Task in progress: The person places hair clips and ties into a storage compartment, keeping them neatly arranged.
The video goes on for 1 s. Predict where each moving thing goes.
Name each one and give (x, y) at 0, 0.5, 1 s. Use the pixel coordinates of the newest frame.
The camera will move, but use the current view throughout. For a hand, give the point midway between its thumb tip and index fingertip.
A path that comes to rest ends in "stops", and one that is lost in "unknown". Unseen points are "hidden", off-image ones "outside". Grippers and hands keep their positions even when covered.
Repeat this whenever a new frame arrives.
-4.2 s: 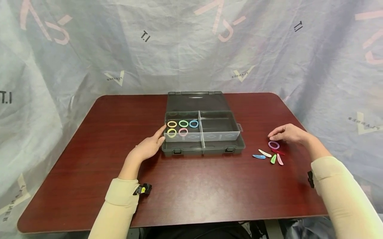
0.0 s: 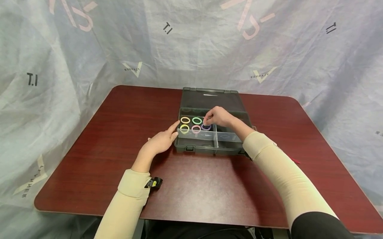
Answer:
right hand: (207, 125) (206, 126) (216, 115)

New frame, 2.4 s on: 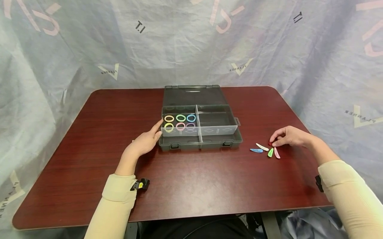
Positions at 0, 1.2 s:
red hair clip: (273, 144) (238, 115)
right hand: (274, 145) (239, 115)

